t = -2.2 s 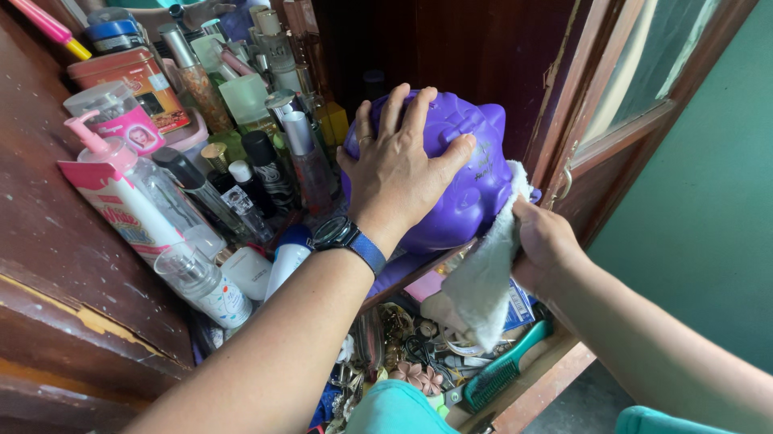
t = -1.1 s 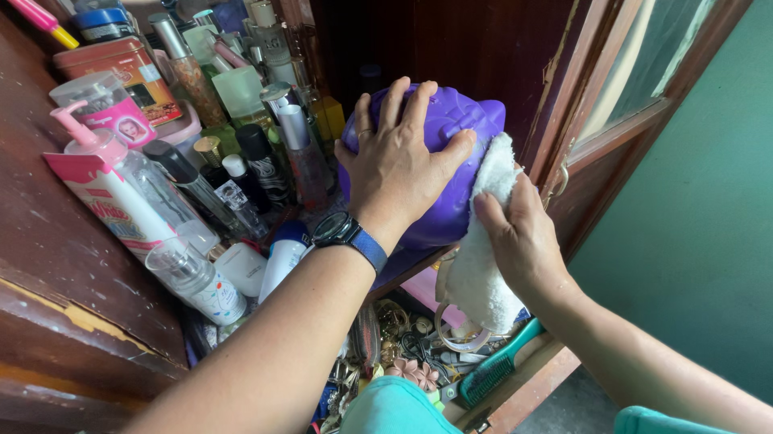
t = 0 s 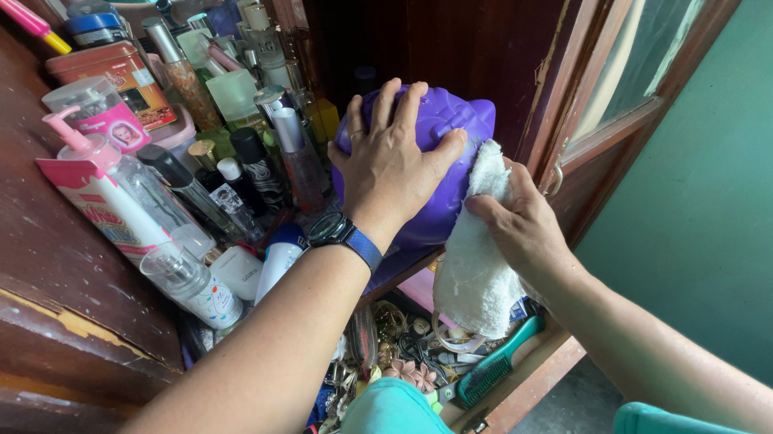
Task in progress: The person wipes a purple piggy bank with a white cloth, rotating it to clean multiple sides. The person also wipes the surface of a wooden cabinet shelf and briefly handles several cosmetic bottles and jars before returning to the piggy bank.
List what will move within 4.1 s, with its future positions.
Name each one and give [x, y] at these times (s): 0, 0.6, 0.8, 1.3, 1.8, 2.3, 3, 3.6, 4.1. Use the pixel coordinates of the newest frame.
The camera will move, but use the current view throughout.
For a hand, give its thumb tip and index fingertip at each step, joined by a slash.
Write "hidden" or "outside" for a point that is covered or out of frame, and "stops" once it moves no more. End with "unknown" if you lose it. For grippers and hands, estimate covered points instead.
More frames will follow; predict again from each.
white cloth: [478, 247] [470, 245] [479, 245] [483, 248] [477, 265] [472, 280] [490, 260] [505, 295] [495, 283]
left hand: [457, 140]/[423, 92] [457, 137]/[421, 89] [456, 138]/[419, 90] [455, 139]/[420, 91] [453, 138]/[418, 90] [454, 136]/[418, 90] [438, 121]/[416, 86] [426, 118]/[415, 88] [483, 292]/[434, 250]
right hand: [465, 196]/[483, 159] [471, 182]/[480, 158] [472, 194]/[497, 171] [476, 191]/[502, 173] [477, 211]/[502, 190] [491, 230]/[481, 229] [517, 165]/[510, 168] [509, 230]/[509, 229] [531, 227]/[499, 212]

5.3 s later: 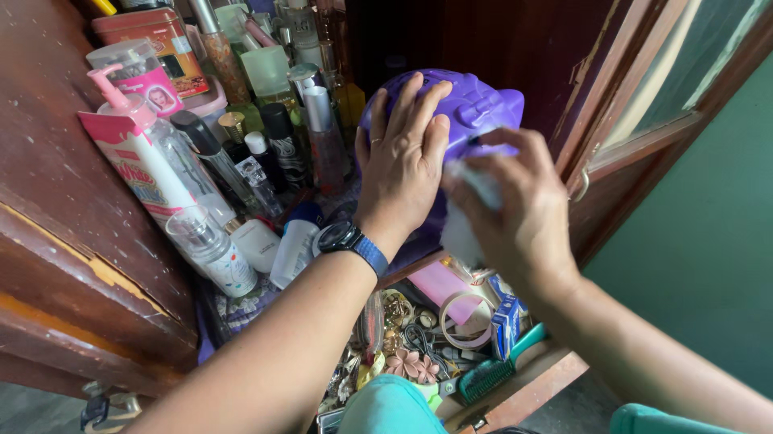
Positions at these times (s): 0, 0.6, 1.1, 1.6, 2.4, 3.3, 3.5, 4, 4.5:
white cloth: [469, 215] [468, 237] [471, 231] [478, 226] [511, 252] [499, 175] [494, 167] [462, 178] [480, 190]
left hand: [446, 120]/[445, 86] [436, 125]/[438, 88] [439, 127]/[438, 90] [438, 127]/[440, 87] [458, 145]/[428, 94] [446, 148]/[424, 101] [442, 153]/[407, 94] [439, 162]/[404, 93] [442, 164]/[393, 97]
right hand: [457, 187]/[475, 165] [459, 159]/[474, 143] [460, 167]/[473, 149] [469, 142]/[484, 133] [526, 164]/[513, 165] [482, 100]/[483, 104] [478, 89]/[493, 92] [447, 128]/[455, 110] [466, 123]/[465, 110]

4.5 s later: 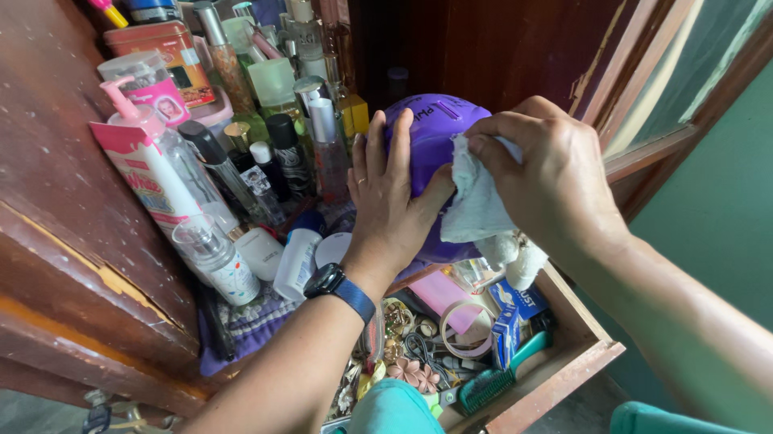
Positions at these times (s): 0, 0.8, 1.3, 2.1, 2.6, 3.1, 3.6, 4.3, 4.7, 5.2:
purple piggy bank: [442, 177] [444, 180] [437, 180] [439, 175] [453, 175] [460, 171] [458, 170] [445, 165] stops
white cloth: [487, 207] [476, 206] [460, 198] [513, 201] [498, 236] [514, 310] [514, 261] [497, 246] [474, 279] [501, 250]
left hand: [449, 180]/[402, 114] [445, 197]/[385, 122] [440, 193]/[379, 124] [463, 176]/[402, 119] [466, 170]/[407, 117] [465, 170]/[408, 115] [465, 167]/[409, 115] [466, 166]/[402, 116] stops
right hand: [473, 143]/[473, 129] [443, 146]/[440, 132] [405, 125]/[406, 119] [540, 117]/[517, 132] [530, 198]/[486, 197] [527, 257]/[510, 263] [511, 214]/[525, 211] [488, 211]/[511, 197] [461, 243]/[473, 225] [517, 188]/[518, 188]

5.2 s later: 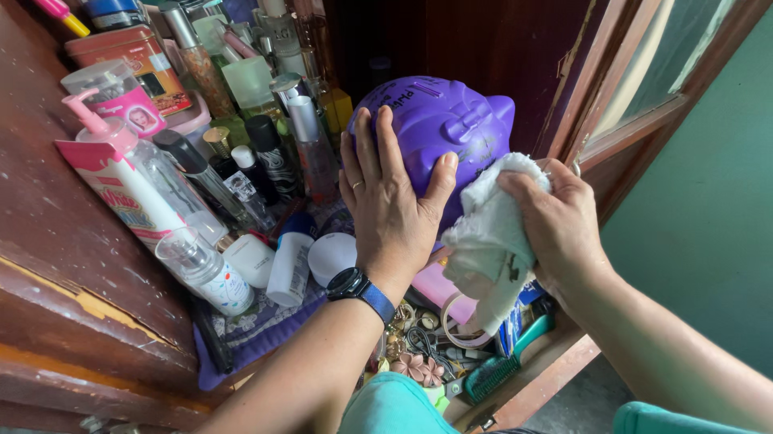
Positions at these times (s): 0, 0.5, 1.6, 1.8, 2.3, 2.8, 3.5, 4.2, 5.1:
purple piggy bank: [430, 158] [432, 155] [438, 156] [440, 158] [433, 156] [435, 168] [445, 176] [432, 174] [429, 177]
white cloth: [493, 239] [501, 238] [481, 255] [486, 305] [470, 265] [510, 251] [528, 218] [500, 169] [491, 198]
left hand: [453, 158]/[383, 109] [452, 155]/[385, 106] [453, 149]/[384, 105] [453, 150]/[384, 104] [446, 151]/[379, 107] [400, 143]/[406, 107] [427, 146]/[426, 115] [495, 191]/[416, 104] [463, 189]/[415, 100]
right hand: [505, 175]/[507, 173] [525, 173]/[511, 173] [497, 201]/[462, 204] [486, 249]/[466, 251] [514, 202]/[492, 190] [535, 191]/[518, 180] [539, 143]/[508, 152] [491, 155]/[497, 128] [449, 140]/[452, 112]

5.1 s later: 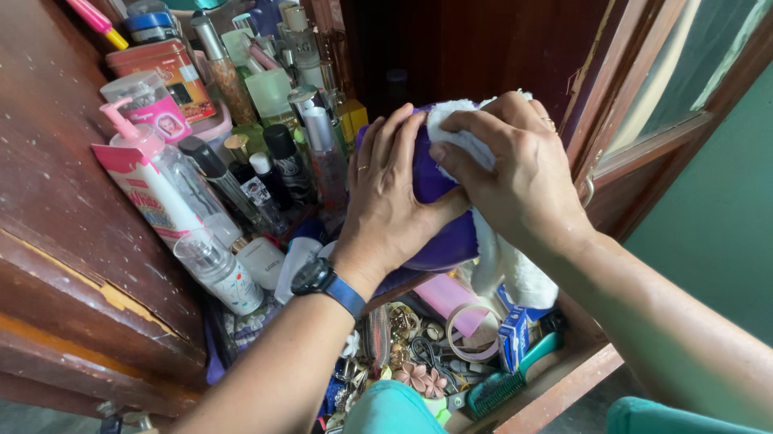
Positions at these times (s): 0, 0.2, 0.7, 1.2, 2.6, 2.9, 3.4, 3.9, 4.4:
purple piggy bank: [435, 184] [437, 182] [443, 182] [442, 181] [448, 178] [445, 172] stops
white cloth: [495, 207] [499, 230] [500, 222] [519, 191] [530, 211] [484, 261] [470, 273] [480, 281] [498, 259]
left hand: [468, 197]/[423, 110] [472, 197]/[422, 109] [474, 199]/[426, 108] [475, 193]/[431, 108] [479, 190]/[433, 109] [480, 182]/[427, 107] [483, 177]/[427, 102] [478, 179]/[423, 102] [480, 172]/[426, 103]
right hand: [454, 149]/[458, 122] [477, 158]/[484, 133] [470, 142]/[474, 122] [492, 102]/[487, 91] [526, 111]/[504, 116] [532, 181]/[504, 182] [519, 182]/[482, 182] [528, 194]/[498, 196] [534, 182]/[509, 184]

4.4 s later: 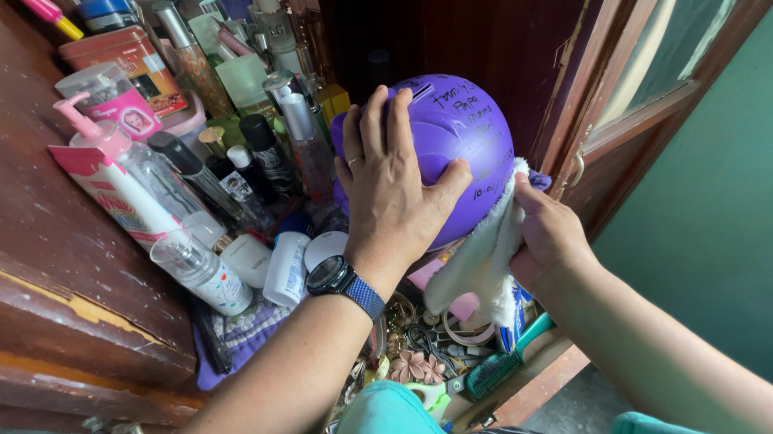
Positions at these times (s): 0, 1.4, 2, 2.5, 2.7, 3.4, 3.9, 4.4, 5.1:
white cloth: [486, 253] [490, 177] [497, 254] [519, 177] [509, 190] [478, 238] [533, 192] [502, 194] [499, 208]
left hand: [464, 165]/[404, 92] [488, 164]/[407, 93] [436, 182]/[395, 96] [446, 180]/[411, 93] [446, 178]/[409, 93] [446, 166]/[394, 90] [408, 148]/[371, 102] [423, 188]/[390, 136] [381, 112]/[378, 89]
right hand: [520, 172]/[496, 175] [483, 172]/[486, 136] [510, 181]/[488, 177] [521, 114]/[505, 104] [501, 100]/[484, 88] [501, 158]/[496, 153] [526, 109]/[509, 109] [491, 99]/[491, 91] [505, 156]/[501, 135]

